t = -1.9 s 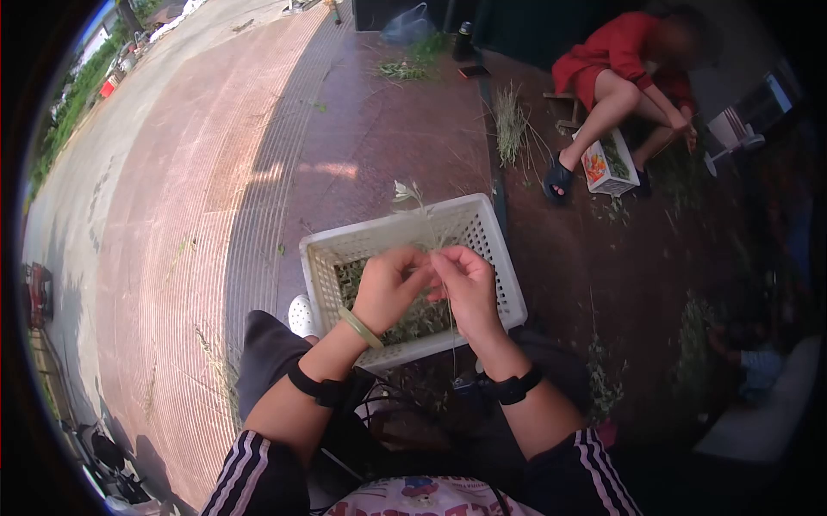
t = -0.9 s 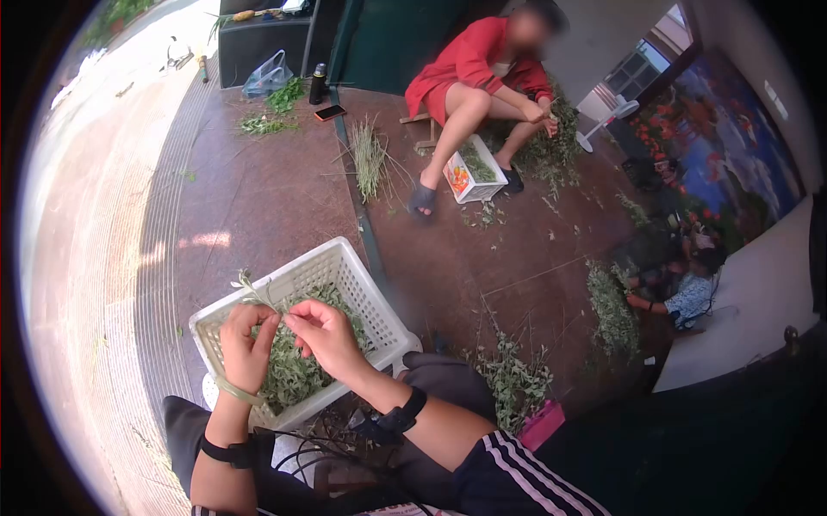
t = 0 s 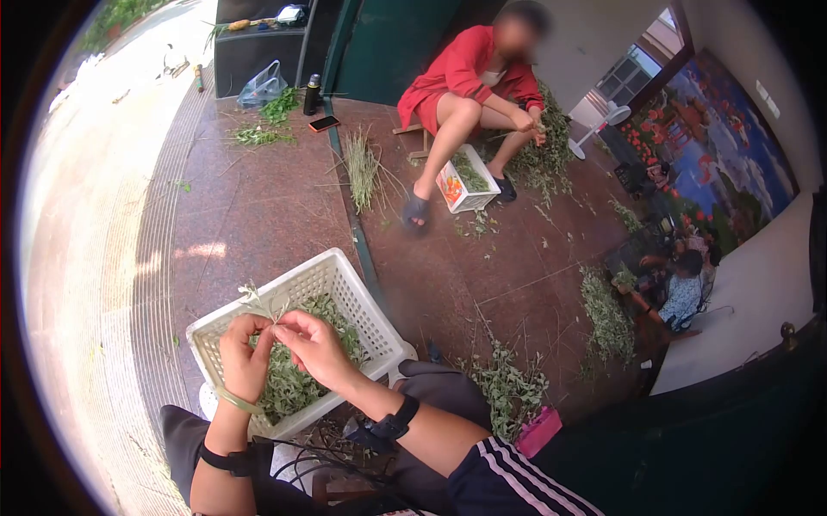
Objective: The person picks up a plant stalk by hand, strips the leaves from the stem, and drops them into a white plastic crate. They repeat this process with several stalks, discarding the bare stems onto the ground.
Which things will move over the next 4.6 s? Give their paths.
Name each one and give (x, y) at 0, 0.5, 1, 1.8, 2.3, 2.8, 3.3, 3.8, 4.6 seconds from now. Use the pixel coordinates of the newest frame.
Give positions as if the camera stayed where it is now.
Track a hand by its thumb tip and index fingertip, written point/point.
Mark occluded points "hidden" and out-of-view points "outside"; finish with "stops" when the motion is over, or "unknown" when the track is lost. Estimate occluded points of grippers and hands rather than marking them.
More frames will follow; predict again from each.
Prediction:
thin leafy plant stalk: (275, 325) (279, 327) (315, 299) (281, 327) (275, 333) (294, 320) (269, 324) (274, 327) (290, 323)
left hand: (272, 332)/(266, 333) (280, 339)/(275, 338) (271, 340)/(265, 339) (255, 318)/(255, 306) (268, 331)/(267, 333) (257, 320)/(260, 325) (263, 324)/(262, 326) (270, 334)/(266, 332) (230, 316)/(229, 315)
right hand: (277, 330)/(275, 328) (283, 330)/(285, 330) (313, 298)/(311, 300) (288, 330)/(289, 330) (279, 339)/(281, 338) (296, 314)/(295, 318) (276, 328)/(271, 331) (280, 328)/(281, 335) (292, 323)/(292, 332)

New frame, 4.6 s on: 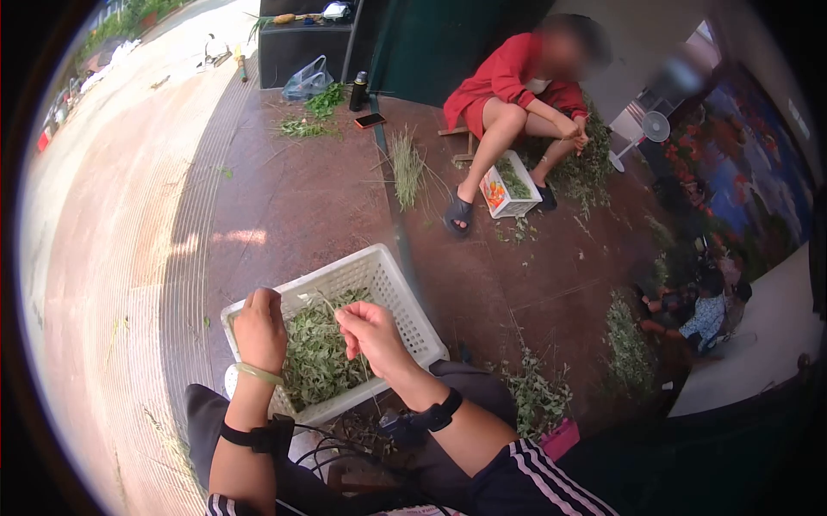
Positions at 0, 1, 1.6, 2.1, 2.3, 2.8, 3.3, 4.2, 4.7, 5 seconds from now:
thin leafy plant stalk: (337, 313) (320, 319) (326, 316) (352, 301) (360, 295) (324, 314) (335, 309) (326, 317) (330, 317) (346, 314)
left hand: (275, 302)/(274, 300) (310, 309)/(308, 303) (321, 316)/(318, 315) (318, 316)/(309, 320) (313, 314)/(306, 317) (318, 316)/(314, 317) (321, 316)/(318, 320) (323, 316)/(320, 317) (324, 317)/(319, 316) (304, 306)/(298, 318)
right hand: (339, 313)/(338, 322) (328, 312)/(323, 315) (331, 320)/(326, 313) (351, 297)/(348, 299) (361, 293)/(357, 294) (329, 316)/(327, 316) (338, 309)/(337, 314) (327, 324)/(327, 319) (335, 316)/(333, 322) (351, 310)/(349, 314)

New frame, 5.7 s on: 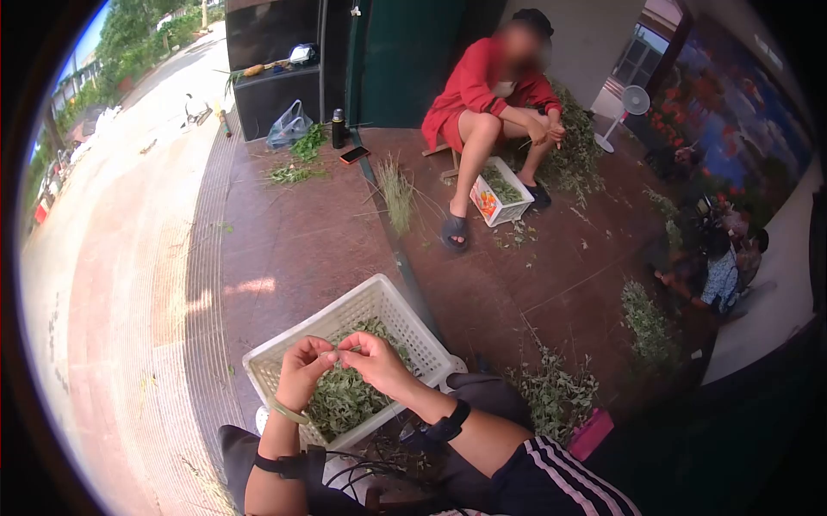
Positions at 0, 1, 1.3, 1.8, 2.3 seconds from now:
thin leafy plant stalk: (337, 353) (330, 361) (355, 357) (436, 308) (465, 345)
left hand: (333, 358)/(330, 352) (314, 353)/(311, 351) (281, 338)/(282, 338) (375, 386)/(390, 383) (429, 441)/(422, 397)
right hand: (340, 356)/(341, 351) (332, 361)/(336, 369) (349, 350)/(346, 356) (457, 268)/(450, 266) (523, 290)/(522, 287)

